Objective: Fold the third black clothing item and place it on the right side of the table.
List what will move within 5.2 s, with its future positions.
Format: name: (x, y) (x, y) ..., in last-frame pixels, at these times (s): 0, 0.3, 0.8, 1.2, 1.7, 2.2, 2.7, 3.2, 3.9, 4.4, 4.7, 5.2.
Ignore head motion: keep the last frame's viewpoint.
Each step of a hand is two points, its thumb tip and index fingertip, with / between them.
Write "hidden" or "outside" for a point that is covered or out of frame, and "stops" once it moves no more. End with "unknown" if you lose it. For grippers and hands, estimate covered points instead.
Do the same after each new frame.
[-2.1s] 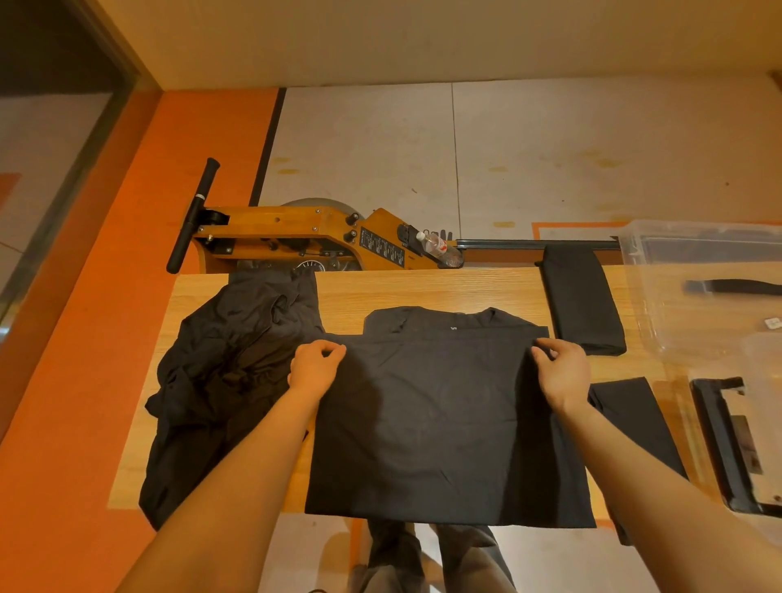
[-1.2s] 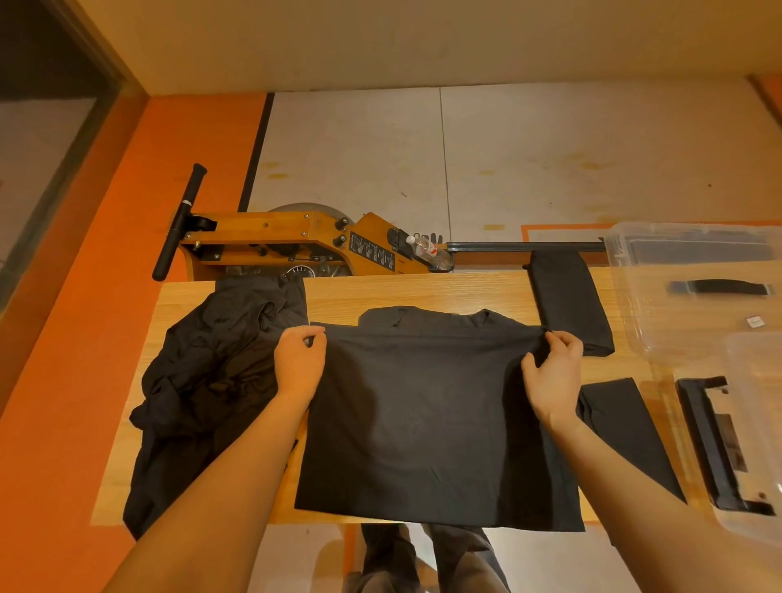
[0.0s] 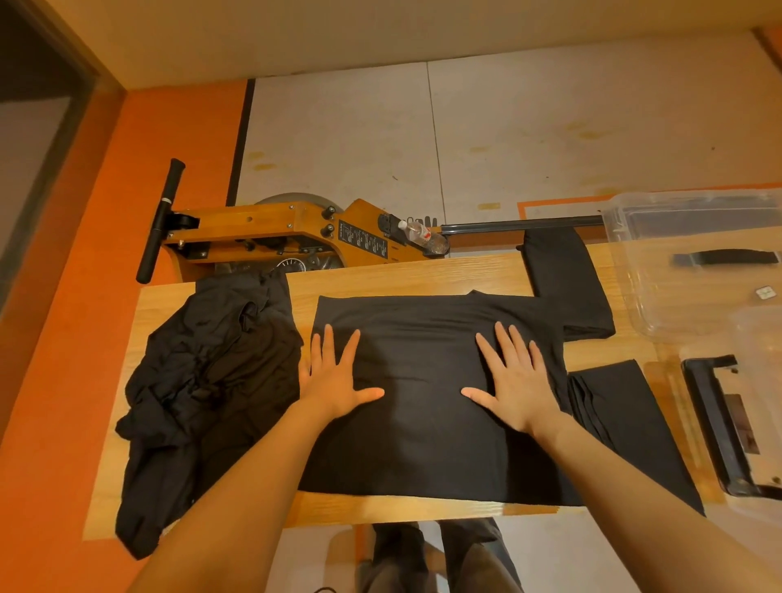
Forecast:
black T-shirt: (434, 397) (428, 396) (429, 395) (425, 384) (425, 384) (425, 385) (426, 387) (424, 369) (413, 337) stops
left hand: (383, 389)/(354, 328) (376, 388)/(341, 339) (397, 450)/(358, 393) (372, 458)/(351, 407) (333, 488)/(323, 469) (323, 486)/(323, 467) (318, 485)/(321, 466) (310, 430)/(312, 413) (292, 343)/(290, 330) (293, 355)/(296, 330) (293, 336)/(296, 323) (293, 323)/(296, 312)
right hand: (465, 384)/(481, 332) (456, 387)/(470, 345) (460, 431)/(475, 387) (481, 430)/(488, 394) (541, 474)/(546, 450) (560, 475)/(563, 451) (565, 462)/(562, 455) (563, 418)/(562, 409) (510, 309)/(510, 306) (502, 314)/(502, 308) (504, 306)/(504, 301) (506, 304)/(511, 293)

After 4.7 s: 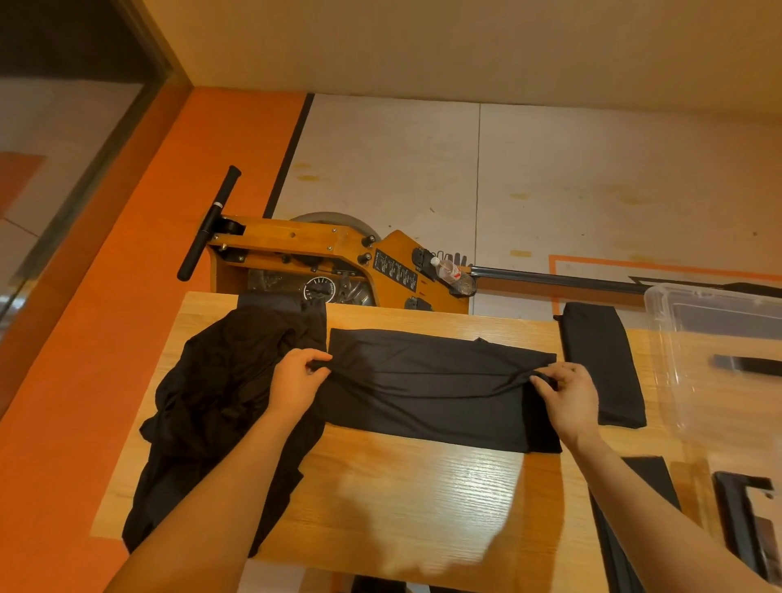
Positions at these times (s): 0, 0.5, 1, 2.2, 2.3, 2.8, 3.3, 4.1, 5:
black T-shirt: (441, 389) (439, 389) (440, 388) (453, 391) (462, 387) (463, 378) (466, 374) (457, 390) (480, 398)
left hand: (325, 369)/(329, 356) (327, 356)/(330, 345) (326, 365)/(337, 358) (420, 374)/(426, 364) (444, 386)/(446, 371) (479, 403)/(477, 395) (478, 400)/(484, 390) (444, 355)/(446, 347) (448, 362)/(452, 360)
right hand: (536, 377)/(536, 371) (538, 375)/(544, 364) (548, 382)/(538, 376) (521, 390)/(519, 377) (511, 394)/(509, 381) (490, 404)/(496, 395) (499, 408)/(499, 400) (503, 416)/(493, 404) (545, 430)/(543, 419)

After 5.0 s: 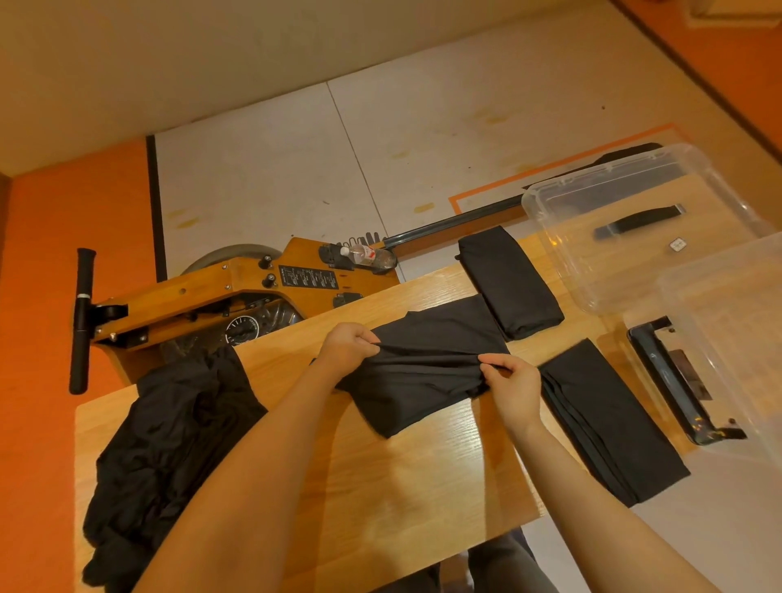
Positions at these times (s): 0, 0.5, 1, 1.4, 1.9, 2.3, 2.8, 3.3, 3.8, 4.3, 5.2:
black T-shirt: (422, 364) (424, 364) (426, 363) (424, 362) (421, 335) (377, 249) (320, 271) (325, 306) (291, 272) (300, 244) (362, 367)
left hand: (376, 347)/(379, 343) (369, 348)/(381, 348) (379, 361)/(387, 350) (378, 349)/(382, 346) (362, 305)/(364, 304) (275, 222)/(275, 218) (193, 244)/(211, 250) (219, 284)/(231, 269) (176, 221)/(183, 206) (211, 252)/(223, 248) (329, 436)/(333, 424)
right hand: (485, 365)/(479, 356) (488, 361)/(481, 351) (489, 362)/(483, 351) (490, 365)/(478, 353) (489, 312)/(476, 302) (452, 189)/(433, 176) (398, 171)/(379, 161) (385, 209)/(370, 198) (347, 167)/(331, 153) (374, 200)/(356, 184) (432, 371)/(418, 366)

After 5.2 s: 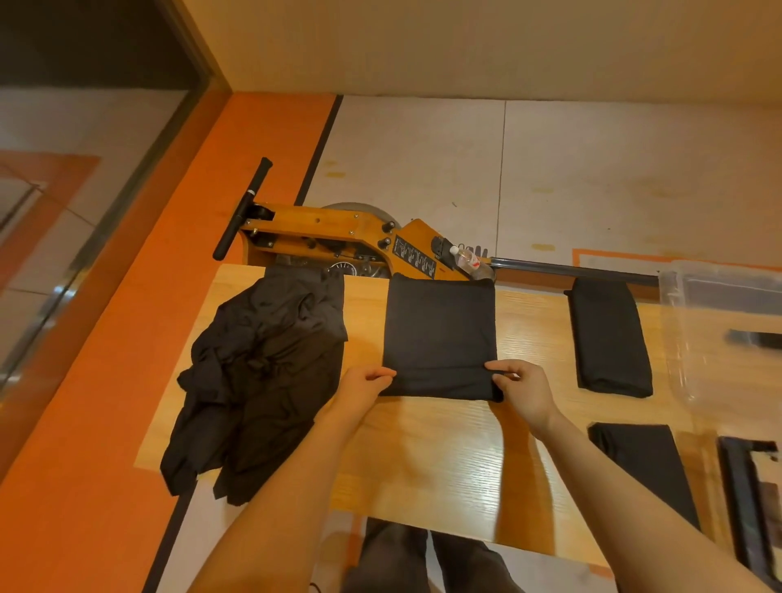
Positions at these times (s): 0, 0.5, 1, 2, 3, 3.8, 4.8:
black T-shirt: (440, 339) (440, 360) (441, 350) (441, 347) (441, 354) (440, 337) (442, 351)
left hand: (388, 376)/(394, 371) (384, 395)/(389, 387) (398, 365)/(395, 344) (398, 376)/(397, 345) (390, 404)/(394, 386) (382, 354)/(395, 355) (402, 354)/(400, 336)
right hand: (498, 374)/(487, 364) (494, 395)/(483, 389) (492, 362)/(488, 347) (469, 395)/(474, 367) (491, 414)/(485, 398) (489, 353)/(492, 353) (477, 369)/(481, 345)

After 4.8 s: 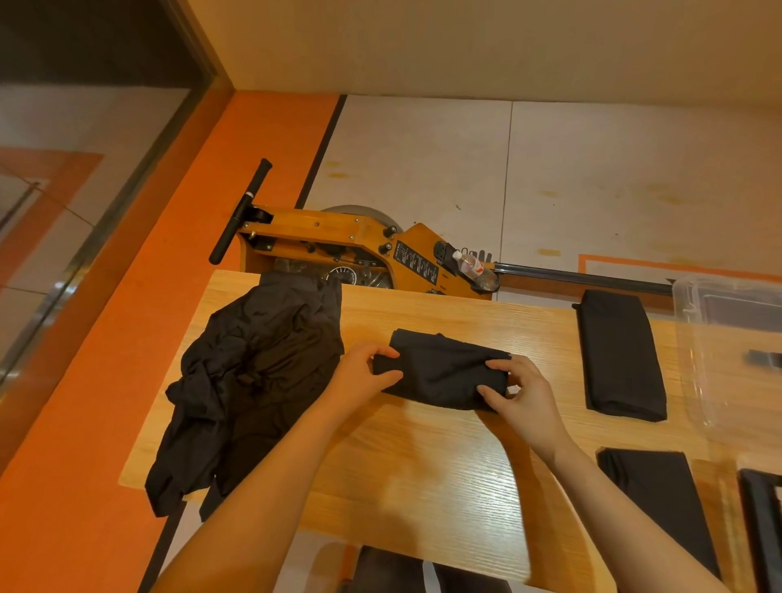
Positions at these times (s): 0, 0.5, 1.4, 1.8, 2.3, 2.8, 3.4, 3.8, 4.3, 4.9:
black T-shirt: (442, 369) (453, 373) (447, 368) (443, 379) (483, 360) (605, 338) (638, 348) (642, 354) (645, 343) (639, 358)
left hand: (400, 372)/(398, 352) (413, 357)/(414, 333) (407, 364)/(407, 342) (407, 380)/(417, 358) (443, 346)/(451, 331) (566, 304)/(588, 290) (621, 303)/(644, 301) (614, 319)/(637, 307) (599, 320)/(622, 295) (437, 285)/(439, 252)
right hand: (479, 389)/(484, 363) (492, 392)/(496, 365) (480, 388)/(495, 362) (483, 396)/(483, 375) (521, 390)/(521, 363) (611, 392)/(643, 373) (618, 389)/(653, 392) (618, 396)/(657, 396) (633, 386)/(671, 386) (482, 311)/(500, 285)

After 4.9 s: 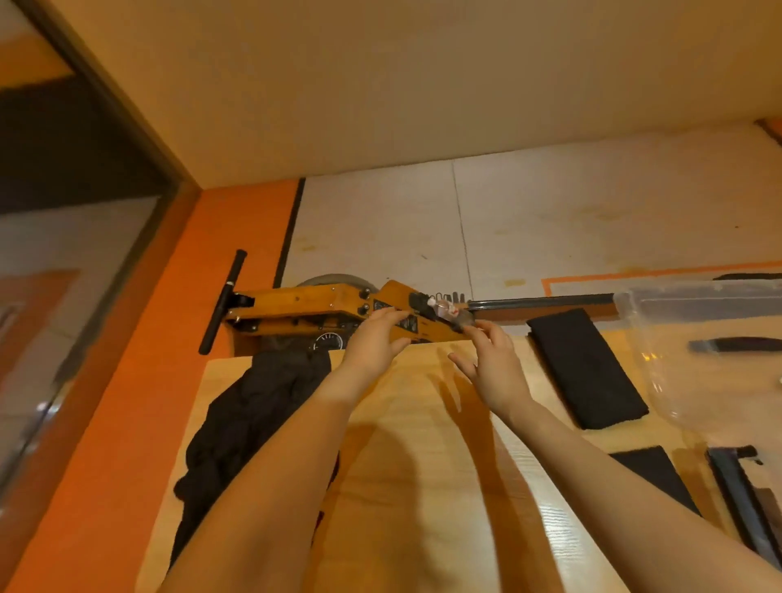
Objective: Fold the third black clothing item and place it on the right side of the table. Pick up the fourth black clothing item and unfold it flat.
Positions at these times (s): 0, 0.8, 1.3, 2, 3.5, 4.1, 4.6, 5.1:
crumpled black garment: (244, 428) (244, 428) (244, 428) (244, 428) (233, 480) stops
left hand: (409, 338)/(405, 309) (206, 506)/(191, 475) (189, 516)/(176, 488) (243, 538)/(229, 511) (150, 569)/(158, 539) (127, 558)/(127, 543) (118, 547)/(117, 539) (125, 555)/(124, 549)
right hand: (451, 353)/(462, 327) (267, 473)/(264, 433) (240, 491)/(242, 451) (317, 493)/(312, 453) (201, 531)/(187, 495) (200, 513)/(204, 516) (216, 481)/(216, 470) (214, 583)/(210, 567)

